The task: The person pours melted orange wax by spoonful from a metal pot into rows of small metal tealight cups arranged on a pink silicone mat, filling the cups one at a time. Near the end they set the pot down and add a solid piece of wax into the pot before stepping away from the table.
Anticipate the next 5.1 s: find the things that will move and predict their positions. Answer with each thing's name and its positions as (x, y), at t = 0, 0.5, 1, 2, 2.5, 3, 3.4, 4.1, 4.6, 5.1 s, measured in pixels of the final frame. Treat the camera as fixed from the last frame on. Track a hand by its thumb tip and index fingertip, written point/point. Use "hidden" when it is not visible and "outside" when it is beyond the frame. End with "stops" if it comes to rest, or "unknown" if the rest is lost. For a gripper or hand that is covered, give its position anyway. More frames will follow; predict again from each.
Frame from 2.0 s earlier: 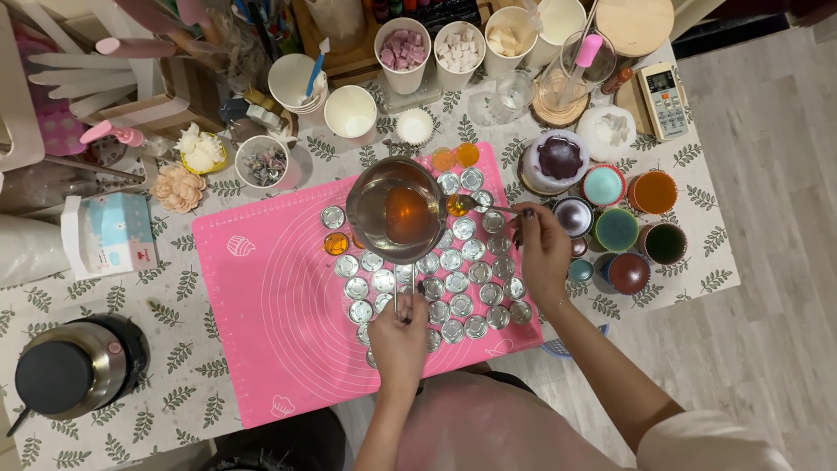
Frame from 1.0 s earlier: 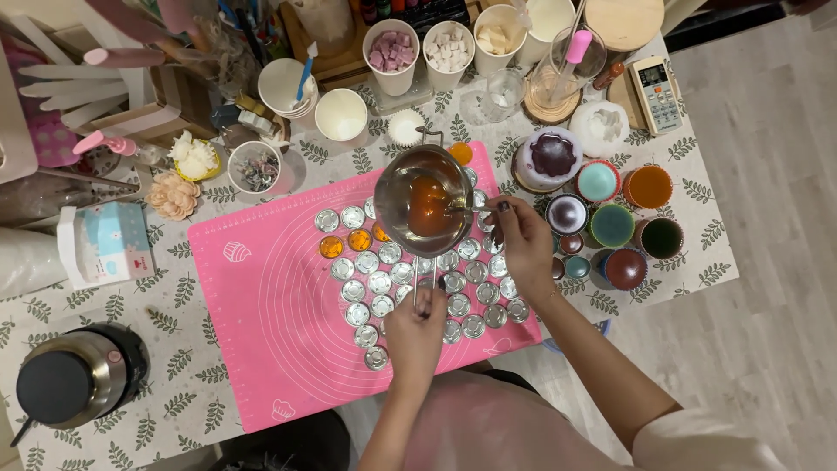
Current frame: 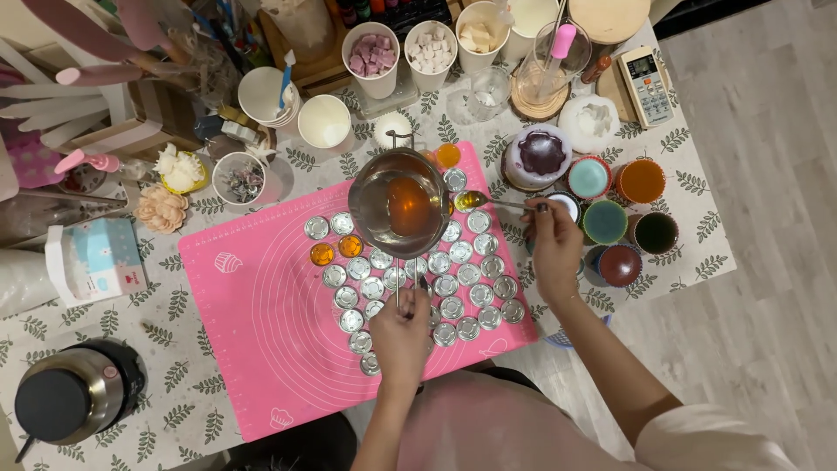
metal spoon: (497, 203) (476, 197) (447, 212) (493, 204) (449, 215) (473, 206) (497, 205) (452, 203) (458, 208) (506, 204)
right hand: (542, 208)/(528, 204) (509, 208)/(496, 200) (491, 207)/(475, 207) (523, 220)/(512, 212) (478, 216)/(464, 211) (521, 206)/(505, 205) (544, 210)/(530, 207) (489, 210)/(475, 202) (504, 202)/(489, 204) (551, 209)/(536, 207)

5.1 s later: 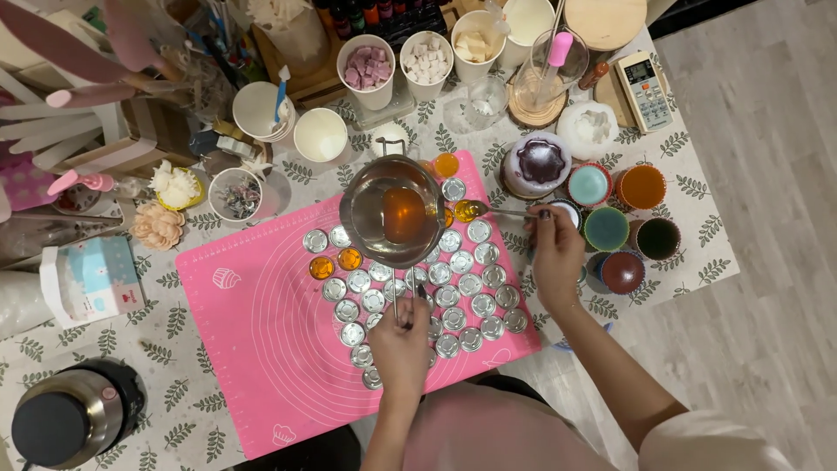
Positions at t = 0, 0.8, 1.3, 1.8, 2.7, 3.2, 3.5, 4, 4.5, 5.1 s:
steel melting pot with wire handle: (392, 211) (406, 211) (396, 215) (393, 214) (406, 215) (397, 217) (391, 215) (390, 216) (385, 220) (326, 240)
metal spoon: (500, 211) (453, 217) (481, 207) (494, 217) (447, 219) (500, 207) (494, 211) (481, 231) (483, 224) (507, 209)
left hand: (421, 300)/(425, 318) (428, 301)/(431, 316) (420, 302)/(421, 318) (419, 302)/(421, 318) (427, 304)/(430, 318) (420, 303)/(422, 319) (416, 302)/(419, 317) (416, 304)/(419, 319) (415, 307)/(416, 327) (367, 327)/(382, 342)
right hand: (545, 215)/(530, 213) (487, 216)/(471, 211) (529, 208)/(515, 205) (526, 230)/(514, 223) (489, 213)/(473, 213) (548, 207)/(533, 207) (529, 222)/(517, 216) (502, 258)/(491, 242) (513, 254)/(500, 239) (548, 223)/(536, 217)

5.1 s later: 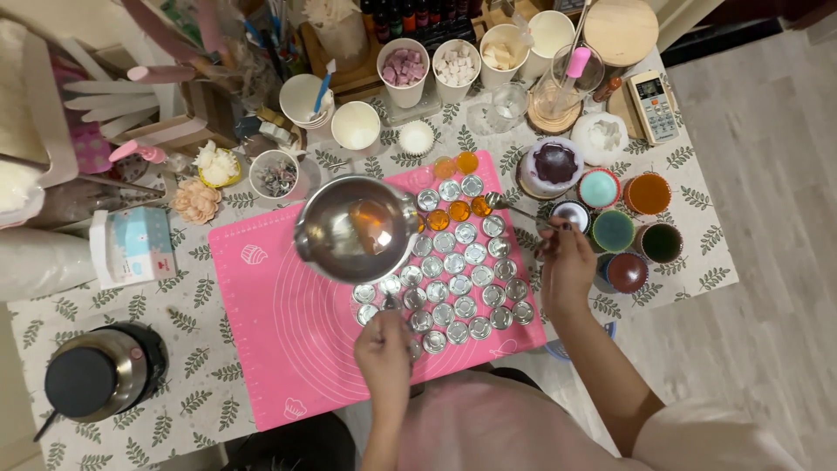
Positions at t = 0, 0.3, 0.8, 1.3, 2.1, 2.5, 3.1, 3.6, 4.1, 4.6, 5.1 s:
steel melting pot with wire handle: (357, 229) (300, 271) (273, 312) (253, 326) (261, 318) (266, 318) (233, 311) (220, 308) (216, 307) (175, 329) (84, 376)
metal spoon: (526, 213) (523, 216) (308, 332) (271, 372) (278, 337) (293, 320) (244, 324) (222, 336) (234, 317) (183, 349) (79, 394)
left hand: (391, 313)/(404, 329) (305, 351)/(352, 369) (275, 394)/(322, 413) (256, 410)/(300, 430) (263, 406)/(309, 425) (271, 403)/(321, 420) (228, 391)/(270, 408) (221, 383)/(254, 401) (218, 377)/(253, 396) (181, 415)/(222, 432) (102, 459)/(159, 457)
right hand: (565, 228)/(554, 222) (561, 235)/(550, 226) (355, 337)/(340, 329) (294, 390)/(286, 374) (312, 366)/(301, 353) (330, 337)/(323, 327) (282, 340)/(272, 332) (246, 352)/(248, 341) (254, 321)/(258, 313) (219, 350)/(218, 341) (126, 393)/(125, 386)

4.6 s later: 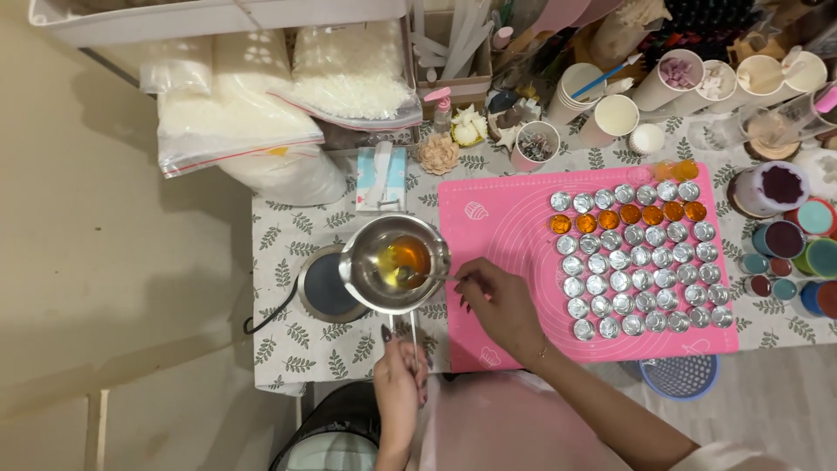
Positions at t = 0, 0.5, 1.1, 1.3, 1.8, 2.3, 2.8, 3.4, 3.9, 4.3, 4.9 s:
steel melting pot with wire handle: (394, 263) (317, 287) (311, 291) (312, 294) (314, 299) (307, 300) (328, 306) (332, 313) stops
metal spoon: (430, 276) (356, 291) (340, 305) (317, 311) (310, 319) (309, 307) (331, 311) (336, 316) (327, 314) (330, 307) (332, 301)
small metal tealight cup: (566, 245) (566, 245) (566, 245) (566, 245) (566, 245) (566, 245) (566, 245) (566, 245) (572, 252) (544, 249) (567, 259)
left hand: (390, 339)/(422, 363) (325, 360)/(366, 372) (367, 350)/(381, 341) (354, 335)/(365, 328) (336, 349)/(346, 344) (334, 335)/(343, 336) (353, 335)/(365, 332) (363, 340)/(373, 333) (358, 343)/(368, 336) (358, 338)/(368, 334) (363, 333)/(369, 326)
right hand: (466, 282)/(460, 275) (396, 299)/(390, 294) (392, 312)/(390, 299) (378, 325)/(383, 306) (550, 300)/(556, 285) (558, 325)/(563, 309) (556, 316)/(558, 304) (562, 273)/(567, 260) (563, 261)/(568, 256) (537, 262)/(542, 258) (557, 271)/(563, 268)

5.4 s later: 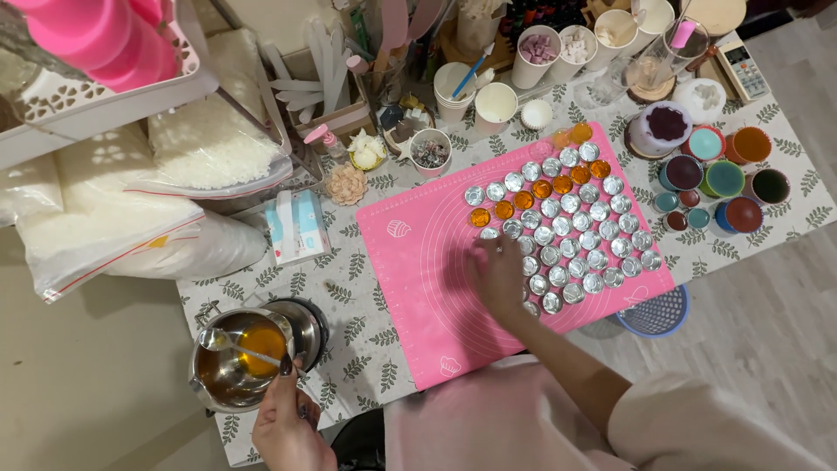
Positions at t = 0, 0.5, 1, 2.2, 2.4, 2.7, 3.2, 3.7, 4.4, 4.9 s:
steel melting pot with wire handle: (241, 360) (220, 359) (204, 358) (256, 336) (246, 344) (254, 350) (366, 291) (455, 235) (464, 223) (442, 231)
metal spoon: (247, 351) (237, 356) (238, 343) (257, 330) (249, 342) (262, 340) (418, 281) (518, 212) (484, 223) (500, 219)
left hand: (288, 371)/(297, 362) (278, 377)/(285, 372) (288, 351)/(296, 351) (310, 396)/(317, 396) (296, 391)/(304, 394) (310, 387)/(316, 395) (396, 371)/(397, 386) (471, 311)/(475, 325) (476, 295)/(477, 310) (461, 301)/(464, 316)
right hand: (468, 255)/(477, 244) (291, 393)/(270, 368) (295, 360)/(269, 337) (286, 326)/(287, 320) (281, 335)/(282, 319) (306, 326)/(297, 312) (459, 273)/(444, 269) (566, 202)/(546, 203) (513, 206)/(502, 213) (531, 202)/(520, 208)

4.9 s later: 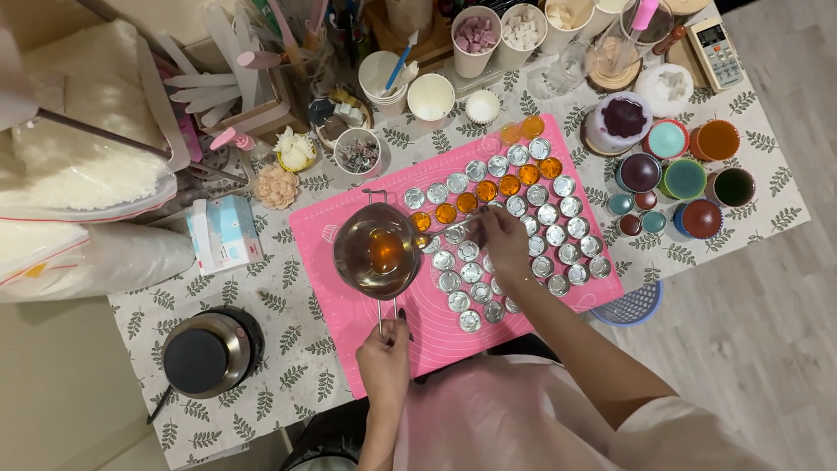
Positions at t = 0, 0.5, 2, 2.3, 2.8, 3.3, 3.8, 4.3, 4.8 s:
metal spoon: (450, 229) (459, 236) (464, 232) (452, 237) (426, 238) (456, 231) (453, 239) (427, 233) (452, 230)
right hand: (484, 211)/(472, 218) (485, 227)/(475, 225) (500, 221)/(488, 222) (476, 241)/(466, 232) (455, 222)/(445, 221) (493, 217)/(482, 221) (476, 243)/(468, 232) (454, 220)/(445, 220) (488, 216)/(475, 220)

